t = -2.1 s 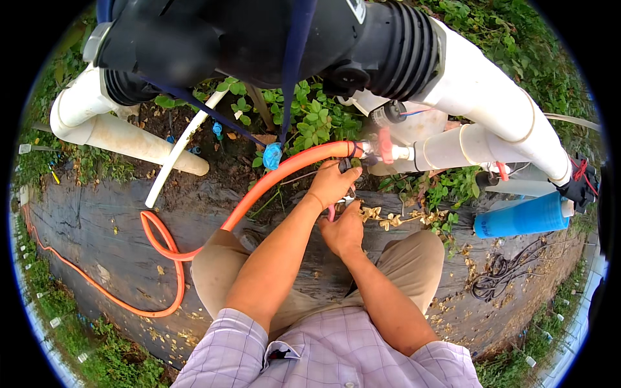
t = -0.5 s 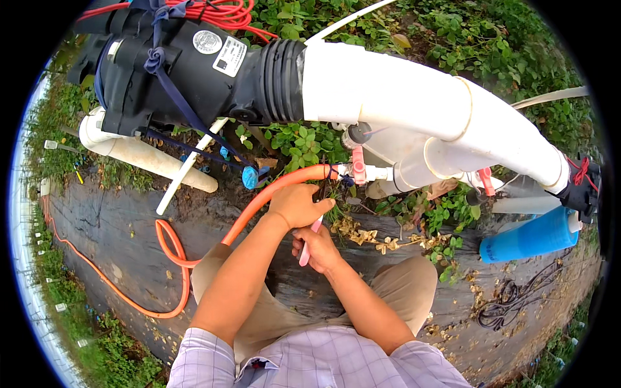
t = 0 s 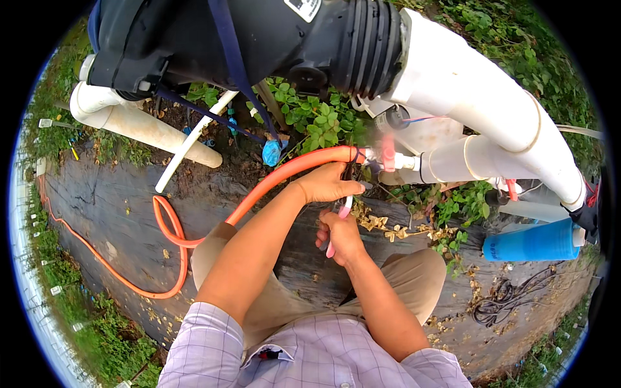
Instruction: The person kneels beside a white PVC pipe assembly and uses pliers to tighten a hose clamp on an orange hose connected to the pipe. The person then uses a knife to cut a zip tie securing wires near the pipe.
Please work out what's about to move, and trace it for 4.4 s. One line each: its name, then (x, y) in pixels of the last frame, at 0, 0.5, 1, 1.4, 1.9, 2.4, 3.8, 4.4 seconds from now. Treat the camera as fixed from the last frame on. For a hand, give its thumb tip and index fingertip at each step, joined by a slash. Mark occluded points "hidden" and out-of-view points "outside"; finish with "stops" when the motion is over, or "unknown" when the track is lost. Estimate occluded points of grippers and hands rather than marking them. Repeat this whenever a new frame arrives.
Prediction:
pruning shears with pink and gray handles: (344, 209) (358, 213) (362, 226) (386, 236) (387, 211) (375, 176) hidden hidden
left hand: (363, 187)/(358, 172) (362, 180)/(347, 182) (332, 179)/(334, 182) (331, 189)/(332, 192) (332, 172)/(329, 163) (351, 169)/(356, 147) (311, 131)/(305, 135) (321, 127)/(322, 128)
right hand: (322, 212)/(321, 216) (351, 221)/(341, 214) (351, 241)/(347, 228) (364, 238)/(368, 234) (370, 230)/(376, 229) (376, 175)/(355, 177) (380, 227)/(378, 220) (348, 209)/(350, 201)

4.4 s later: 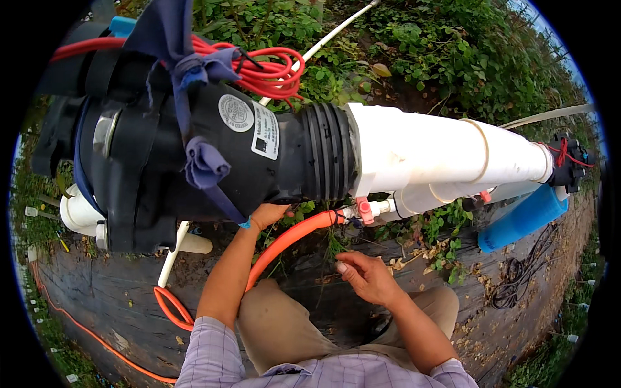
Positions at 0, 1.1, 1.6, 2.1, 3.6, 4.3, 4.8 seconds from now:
pruning shears with pink and gray handles: hidden hidden hidden (298, 194) (330, 235) (332, 228) (338, 217)
left hand: (297, 196)/(297, 196) (299, 191)/(297, 193) (308, 191)/(306, 192) (316, 198)/(310, 209) (339, 238)/(338, 181) (350, 212)/(344, 202) (346, 197)/(342, 196)
right hand: (342, 267)/(341, 259) (365, 274)/(362, 273) (364, 275)/(362, 275) (350, 252)/(349, 242) (328, 235)/(329, 229) (360, 190)/(377, 171) (371, 177)/(383, 162)

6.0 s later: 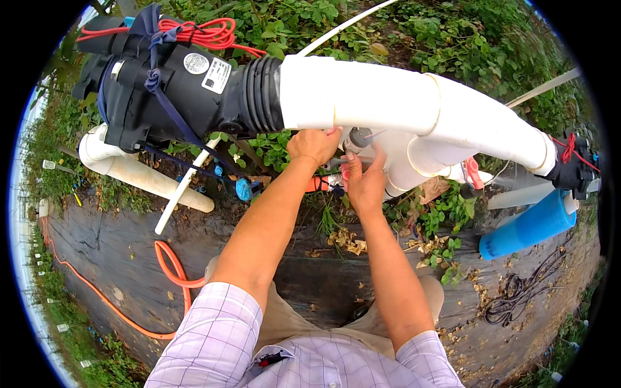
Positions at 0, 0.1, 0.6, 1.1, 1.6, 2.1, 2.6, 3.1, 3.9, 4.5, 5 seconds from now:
pruning shears with pink and gray handles: (335, 160) (336, 161) (347, 160) (344, 157) (317, 166) hidden hidden hidden (281, 156) (295, 167) (317, 165)
pink-handled valve with cylindrical sensor: (347, 175) (347, 175) (345, 172) (355, 174) (355, 180) (354, 192) (351, 191) (348, 180) (341, 176) (337, 175) (352, 166)
left hand: (341, 127)/(321, 138) (342, 129)/(322, 134) (347, 132)/(335, 125) (338, 146)/(329, 151) (309, 155)/(302, 154) (325, 157)/(319, 136) (327, 158)/(323, 144) (323, 152)/(323, 145) (295, 167)/(276, 170) (314, 180)/(318, 182) (326, 161)/(331, 167)
right hand: (349, 154)/(366, 148) (350, 154)/(369, 145) (369, 148)/(369, 145) (357, 147)/(354, 150) (339, 139)/(340, 143) (343, 144)/(344, 144) (347, 163)/(351, 158) (348, 171)/(351, 162) (348, 166)/(348, 159) (345, 161)/(345, 159) (354, 169)/(356, 160)

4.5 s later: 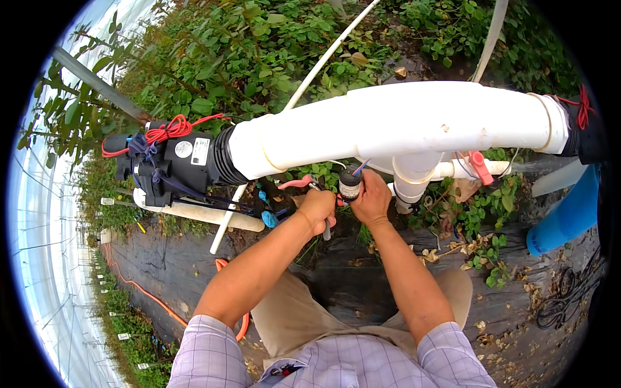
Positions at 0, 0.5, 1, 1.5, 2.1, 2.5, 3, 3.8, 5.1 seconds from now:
pruning shears with pink and gray handles: (314, 189) (337, 183) (339, 188) (345, 179) (339, 166) (344, 161) (341, 165) (295, 219) (369, 246)
pink-handled valve with cylindrical sensor: (348, 192) (363, 181) (350, 189) (350, 189) (371, 185) (383, 181) (378, 182) (355, 191) (355, 191)
left hand: (334, 198)/(337, 199) (344, 179)/(350, 183) (333, 186)/(328, 192) (334, 174)/(333, 171) (336, 167)/(332, 178) (344, 164)/(339, 175) (340, 164)/(336, 168) (288, 214)/(290, 224) (346, 217)/(341, 186)
right hand: (359, 177)/(359, 174) (368, 183)/(369, 173) (352, 207)/(360, 196) (371, 178)/(374, 177) (380, 149)/(380, 149) (382, 151)/(380, 151) (380, 150)/(381, 150) (352, 252)/(351, 240) (379, 224)/(375, 226)

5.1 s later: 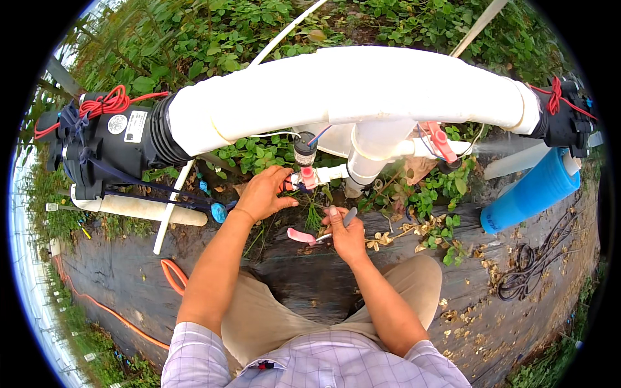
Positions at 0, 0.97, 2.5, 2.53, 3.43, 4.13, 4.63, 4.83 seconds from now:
pruning shears with pink and gray handles: (322, 233) (319, 238) (339, 227) (341, 230) (325, 205) (323, 216) (327, 205) (326, 205)
left hand: (295, 204)/(288, 170) (295, 193)/(286, 182) (306, 208)/(300, 178) (306, 209)/(301, 178) (309, 200)/(315, 171) (315, 203)/(323, 177) (316, 199)/(320, 177) (318, 199)/(324, 181)
right hand: (331, 208)/(326, 211) (313, 207)/(312, 213) (340, 191)/(344, 168) (342, 192)/(346, 166) (331, 166)/(347, 148) (336, 188)/(335, 162) (337, 169)/(343, 158) (333, 166)/(336, 157)

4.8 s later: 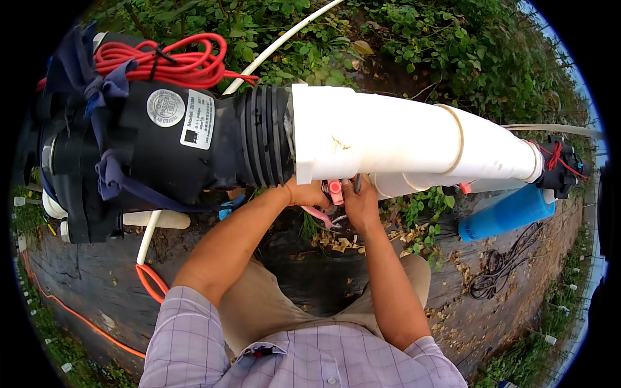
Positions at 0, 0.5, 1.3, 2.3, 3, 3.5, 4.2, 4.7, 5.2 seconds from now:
pruning shears with pink and gray handles: (335, 216) (329, 211) (327, 220) (331, 212) (343, 216) (341, 218) (336, 206) (383, 224) (350, 351)
pink-handled valve with cylindrical sensor: (335, 191) (332, 192) (328, 203) (330, 200) (322, 190) (325, 191) hidden hidden (317, 198)
left hand: (326, 210)/(331, 192) (351, 173)/(344, 172) (311, 179)/(306, 177) (305, 172)/(302, 168) (334, 180)/(326, 170) (331, 173)/(331, 164) (307, 175)/(306, 162) (292, 179)/(288, 164) (302, 350)/(333, 333)
right hand: (346, 179)/(347, 170) (341, 179)/(340, 177) (341, 185)/(342, 178) (337, 182)/(336, 169) (349, 200)/(350, 196) (334, 191)/(338, 174) (340, 190)/(341, 178) (339, 196)/(341, 179) outside

